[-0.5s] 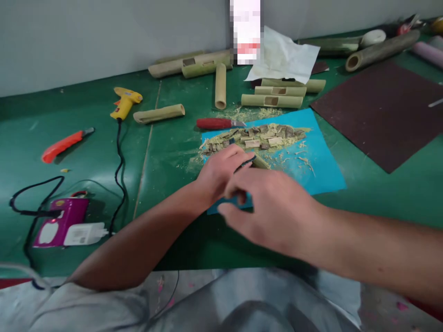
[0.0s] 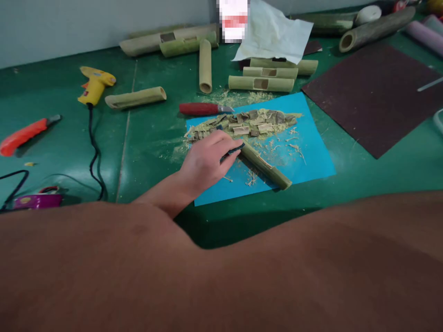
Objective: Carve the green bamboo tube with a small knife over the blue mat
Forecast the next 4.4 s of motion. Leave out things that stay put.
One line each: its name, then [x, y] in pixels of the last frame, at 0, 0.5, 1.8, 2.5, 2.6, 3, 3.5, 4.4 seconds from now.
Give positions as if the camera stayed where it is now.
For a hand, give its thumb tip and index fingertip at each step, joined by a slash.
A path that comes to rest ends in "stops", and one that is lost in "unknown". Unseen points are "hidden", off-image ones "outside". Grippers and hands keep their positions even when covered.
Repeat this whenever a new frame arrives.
green bamboo tube with a notch: [264, 167] hidden [257, 162] stops
left hand: [238, 150]/[241, 144] [236, 153]/[238, 148] [247, 154]/[247, 157] [247, 153]/[243, 161] [247, 154]/[242, 162] [246, 154]/[244, 158] stops

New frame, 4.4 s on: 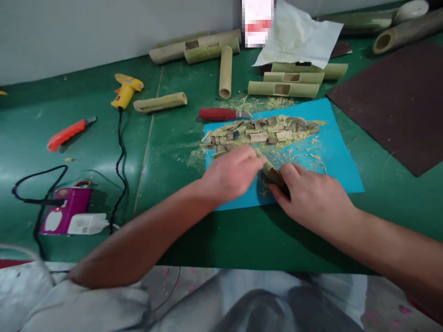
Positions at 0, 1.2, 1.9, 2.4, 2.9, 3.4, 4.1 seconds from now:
green bamboo tube with a notch: [273, 172] [285, 172] [277, 177] stops
small dark folded sandpaper piece: hidden [242, 169] [237, 192] [243, 194] [243, 193] [251, 191] [251, 190]
left hand: [261, 163]/[260, 166] [262, 169]/[264, 172] [250, 185]/[258, 189] [250, 190]/[258, 191] [253, 190]/[255, 188] [252, 188]/[256, 188] [254, 187]/[261, 187]
right hand: [276, 184]/[285, 183] [296, 175]/[288, 165] [274, 183]/[271, 177] stops

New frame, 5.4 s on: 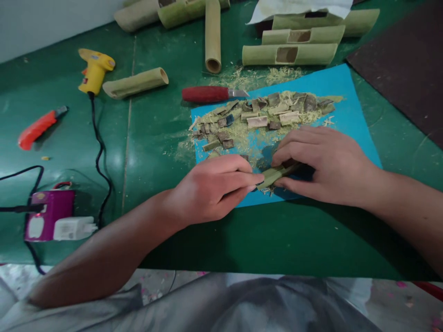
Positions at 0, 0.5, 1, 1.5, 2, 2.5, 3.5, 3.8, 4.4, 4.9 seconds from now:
green bamboo tube with a notch: [280, 172] [278, 171] [279, 172] [279, 172] [283, 172] [277, 161] stops
small dark folded sandpaper piece: [249, 189] [228, 188] [227, 184] [233, 181] [233, 168] [241, 157] [252, 171] [245, 152] hidden hidden
left hand: [250, 184]/[263, 185] [247, 182]/[258, 183] [251, 182]/[257, 184] [254, 178]/[261, 177] [245, 165]/[253, 161] [251, 151]/[254, 144] [267, 160]/[268, 155] [264, 155]/[265, 153] stops
right hand: [278, 178]/[276, 172] [277, 178]/[275, 171] [277, 179]/[275, 173] [277, 176]/[276, 170] [298, 171]/[294, 167] [282, 169]/[292, 167] [282, 175]/[286, 170] stops

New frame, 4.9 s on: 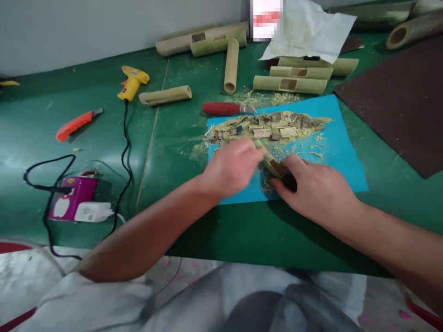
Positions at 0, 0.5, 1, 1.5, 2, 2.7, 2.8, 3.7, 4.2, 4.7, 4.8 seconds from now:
left hand: [265, 160]/[265, 161] [262, 156]/[264, 156] [264, 158]/[266, 157] [265, 158]/[266, 158] [263, 157]/[266, 154] [252, 145]/[257, 140] [257, 148]/[260, 144] [271, 166]/[269, 167] [270, 168]/[272, 165] [269, 167]/[270, 165] [268, 164]/[268, 161]
right hand: [279, 179]/[284, 175] [279, 180]/[285, 177] [279, 180]/[286, 177] [278, 179]/[286, 177] [280, 180]/[287, 180] [286, 182]/[293, 181] [286, 181]/[293, 183] stops

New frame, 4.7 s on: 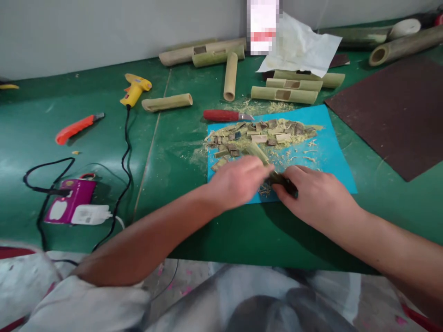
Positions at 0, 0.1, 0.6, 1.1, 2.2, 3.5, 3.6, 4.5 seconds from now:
small dark folded sandpaper piece: hidden hidden hidden hidden [259, 167] [253, 155] [253, 154] hidden

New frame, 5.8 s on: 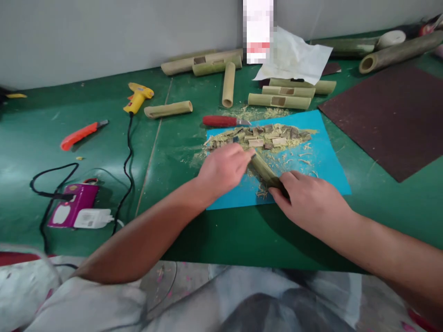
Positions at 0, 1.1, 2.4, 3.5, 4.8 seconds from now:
left hand: [257, 170]/[259, 165] [254, 162]/[256, 156] [260, 170]/[261, 166] [258, 175]/[260, 169] [266, 186]/[273, 178]

